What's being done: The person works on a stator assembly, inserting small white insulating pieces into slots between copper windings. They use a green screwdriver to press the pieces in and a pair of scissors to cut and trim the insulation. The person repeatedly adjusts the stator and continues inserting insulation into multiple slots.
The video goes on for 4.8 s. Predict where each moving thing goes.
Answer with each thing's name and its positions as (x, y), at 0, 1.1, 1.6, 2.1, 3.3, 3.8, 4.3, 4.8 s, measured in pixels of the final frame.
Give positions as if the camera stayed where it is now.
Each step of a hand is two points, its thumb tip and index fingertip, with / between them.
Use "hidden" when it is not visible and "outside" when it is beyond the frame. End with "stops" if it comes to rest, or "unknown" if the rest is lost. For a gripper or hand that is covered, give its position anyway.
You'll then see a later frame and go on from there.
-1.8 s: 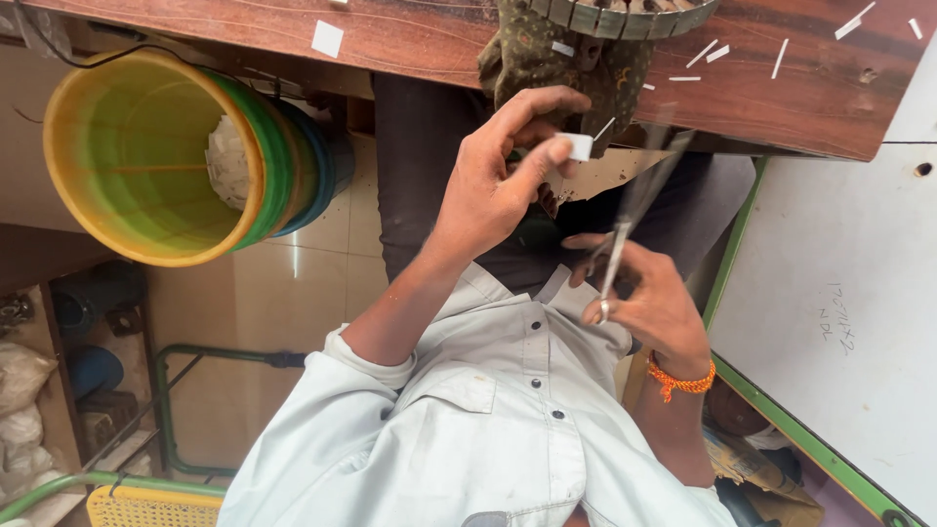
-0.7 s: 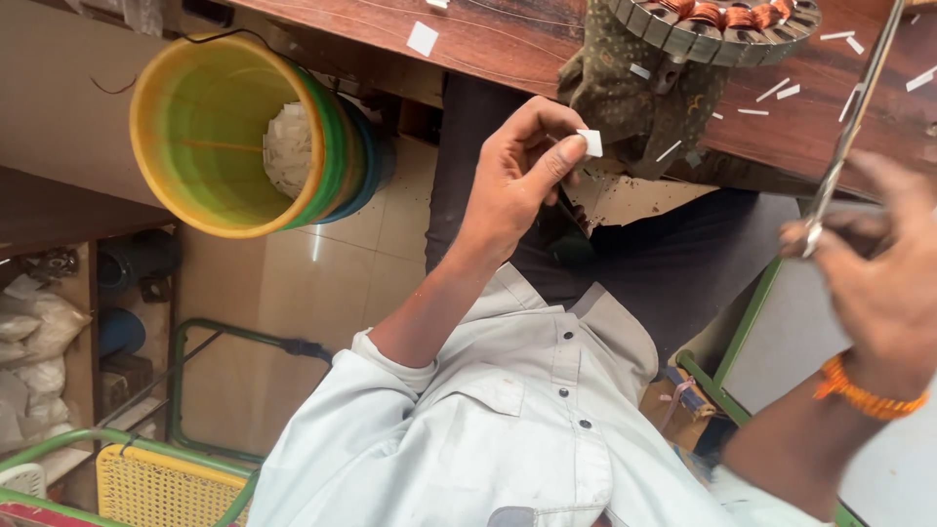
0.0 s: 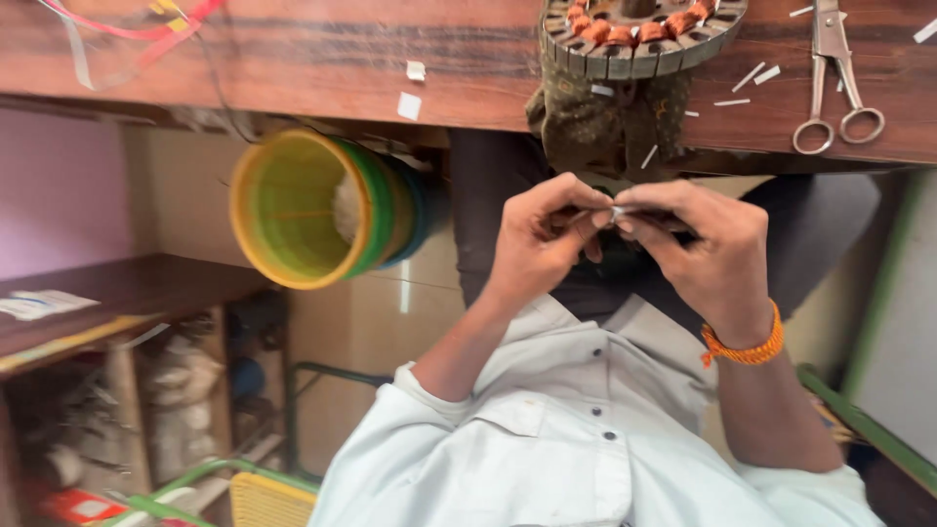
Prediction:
small white insulation piece: (615, 212) (629, 231) (636, 220) hidden (635, 261) (728, 239) (804, 169) (669, 73)
round stator with copper windings: (641, 29) (641, 29) (641, 29) (641, 29) (641, 29) (641, 29) outside (661, 16)
left hand: (607, 215)/(606, 210) (627, 230)/(622, 219) (626, 223)/(626, 213) (607, 237)/(608, 234) (630, 272)/(631, 253) (653, 185)/(670, 145) (662, 15)/outside (661, 50)/outside
right hand: (625, 217)/(629, 194) (654, 239)/(640, 227) (640, 212)/(648, 208) (615, 230)/(632, 230) (650, 260)/(650, 259) (740, 248)/(730, 231) (809, 159)/(821, 158) (680, 63)/(689, 64)

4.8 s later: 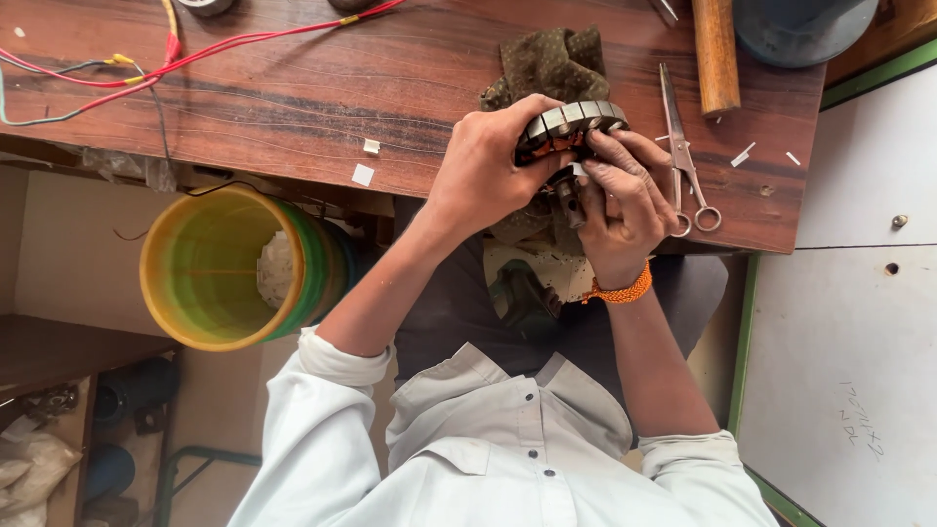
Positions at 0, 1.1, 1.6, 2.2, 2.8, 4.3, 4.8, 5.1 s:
small white insulation piece: (577, 170) (565, 201) (629, 164) (635, 151) hidden (637, 158) (624, 172) (637, 168)
round stator with copper windings: (571, 129) (568, 151) (601, 137) (621, 134) (637, 135) (599, 144) (611, 151) (632, 145)
left hand: (571, 152)/(569, 107) (557, 170)/(580, 122) (588, 159)/(586, 124) (602, 167)/(579, 151) (596, 171)/(595, 152) (606, 163)/(605, 126) (587, 182)/(602, 125) (602, 183)/(598, 164)
right hand: (585, 164)/(591, 165) (572, 187)/(587, 195) (626, 154)/(643, 156) (635, 149)/(652, 143) (647, 156)/(651, 147) (640, 153)/(658, 149) (630, 165)/(640, 164) (638, 169)/(642, 158)

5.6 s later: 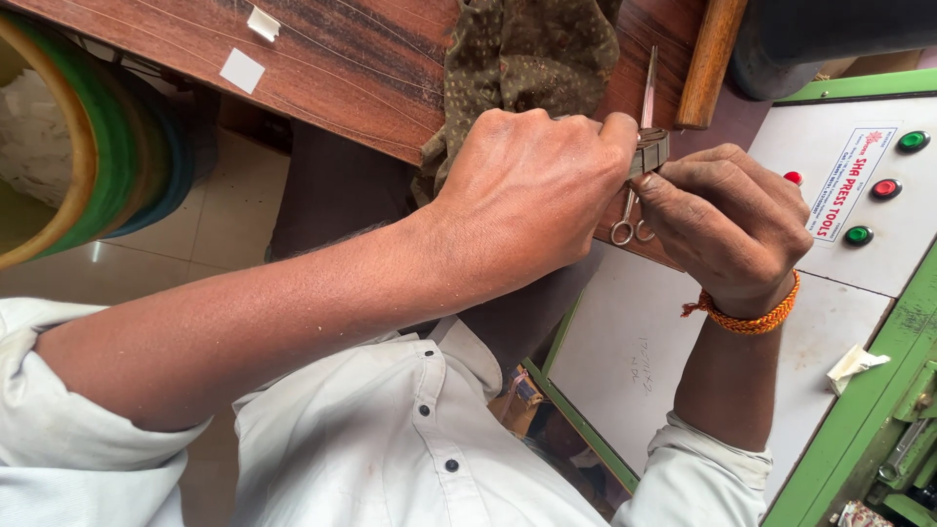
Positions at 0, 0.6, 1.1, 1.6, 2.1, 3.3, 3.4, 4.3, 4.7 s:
small white insulation piece: hidden hidden hidden hidden hidden (656, 169) (661, 167) (624, 139) (608, 127)
round stator with copper windings: (647, 152) (661, 142) (656, 127) (658, 169) (679, 149) (666, 138) (667, 140) (676, 138) (597, 110)
left hand: (593, 200)/(579, 167) (598, 189)/(596, 153) (598, 156)/(589, 120) (604, 199)/(599, 161) (609, 200)/(620, 154) (609, 185)/(629, 110) (613, 183)/(632, 113) (628, 175)/(651, 109) (591, 145)/(623, 48)
right hand: (626, 188)/(645, 176) (643, 175)/(656, 171) (640, 149)/(643, 155) (634, 189)/(627, 193) (670, 178)/(686, 173) (670, 157)/(675, 167) (665, 152)/(682, 160) (669, 154)/(672, 158) (620, 132)/(632, 125)

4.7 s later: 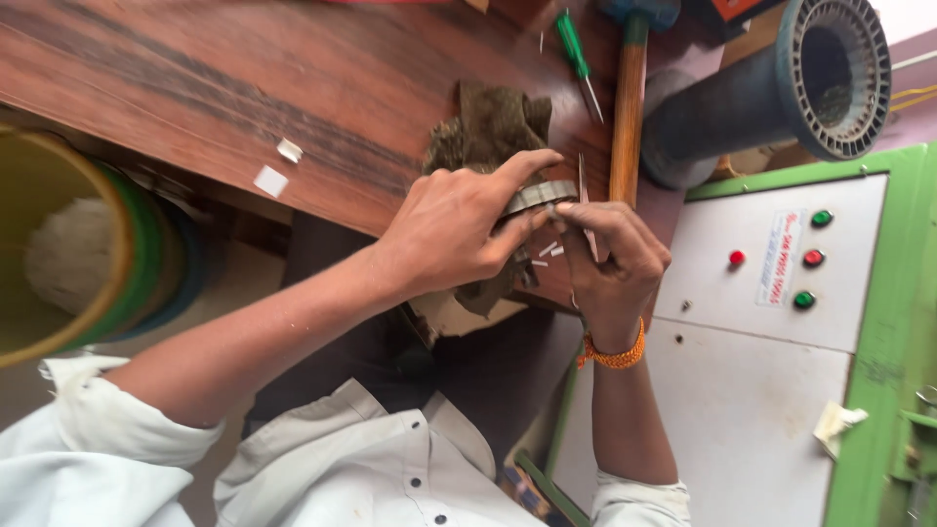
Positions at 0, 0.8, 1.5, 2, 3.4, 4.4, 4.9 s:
small white insulation piece: (552, 211) (560, 232) hidden hidden (519, 251) hidden hidden
round stator with copper windings: (539, 198) (558, 218) (575, 220) (581, 217) (513, 236) (513, 215) (527, 225)
left hand: (538, 223)/(551, 154) (527, 245)/(527, 214) (536, 248)/(530, 227) (546, 246)/(536, 221) (513, 276)/(517, 211) (514, 233)/(510, 198) (516, 250)/(518, 205)
right hand: (563, 215)/(569, 208) (567, 228)/(578, 232) (560, 247)/(579, 239) (574, 226)/(575, 228) (514, 261)/(540, 206) (524, 230)/(559, 206) (530, 248)/(555, 221)

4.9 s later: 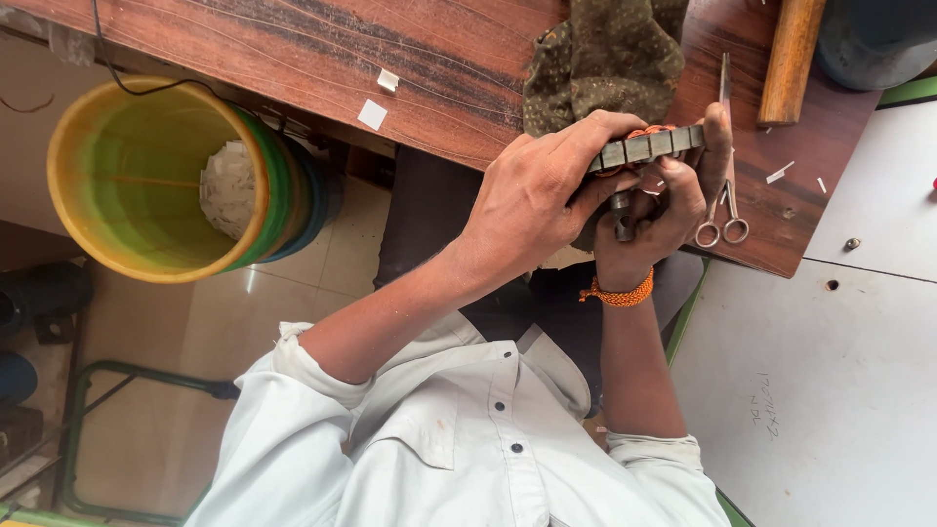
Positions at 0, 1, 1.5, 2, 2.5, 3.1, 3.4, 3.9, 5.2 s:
round stator with copper windings: (644, 149) (616, 204) (596, 148) (586, 142) (590, 143) (608, 111) (616, 119) (590, 137) (612, 140)
green screwdriver: hidden hidden hidden (773, 46) (782, 146) (621, 193) (618, 204) (602, 223) (603, 218)
left hand: (628, 179)/(635, 125) (611, 227)/(616, 179) (580, 192)/(609, 155) (585, 181)/(592, 148) (581, 183)/(588, 150) (594, 128)/(584, 88) (601, 145)/(602, 98) (570, 183)/(604, 139) (591, 180)/(628, 147)
right hand: (646, 176)/(682, 142) (653, 236)/(686, 190) unknown

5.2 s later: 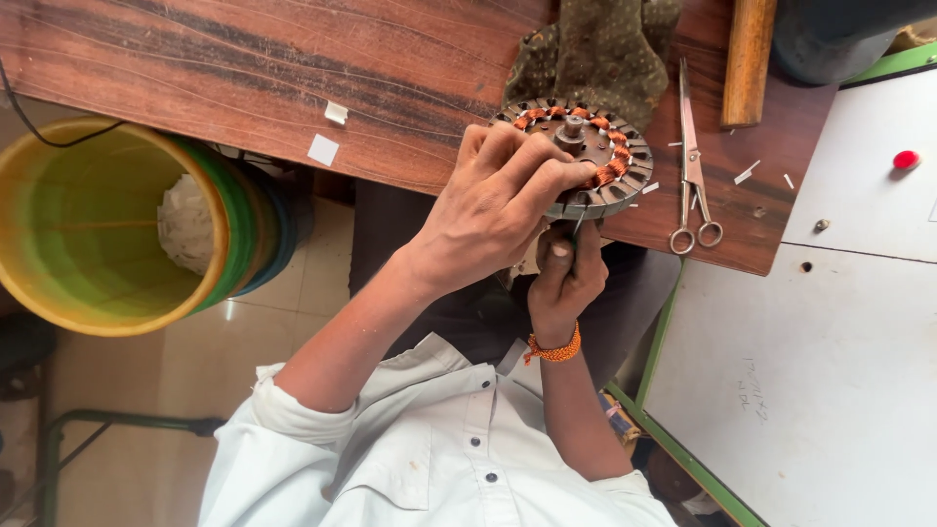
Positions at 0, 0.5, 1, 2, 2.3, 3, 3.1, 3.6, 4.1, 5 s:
round stator with copper windings: (577, 154) (586, 154) (585, 155) (592, 157) (595, 156) (591, 155) (592, 156) (586, 152) (589, 154) (579, 135)
green screwdriver: (577, 228) (594, 237) (593, 237) (600, 247) (607, 248) (592, 227) (589, 228) (586, 218) (596, 232) (681, 301)
left hand: (560, 195)/(593, 161) (578, 206)/(605, 166) (572, 211)/(604, 167) (595, 215)/(619, 175) (605, 208)/(626, 171) (578, 196)/(613, 163) (574, 200)/(609, 165) (566, 192)/(606, 157) (574, 196)/(609, 163) (555, 183)/(581, 143)
right hand: (568, 235)/(591, 194) (582, 239)/(601, 206) (578, 241)/(590, 210) (590, 228)/(609, 209) (596, 229)/(614, 207) (584, 232)/(582, 204) (580, 234)/(575, 210) (572, 228)/(569, 204) (578, 225)/(598, 196) (662, 344)/(706, 273)

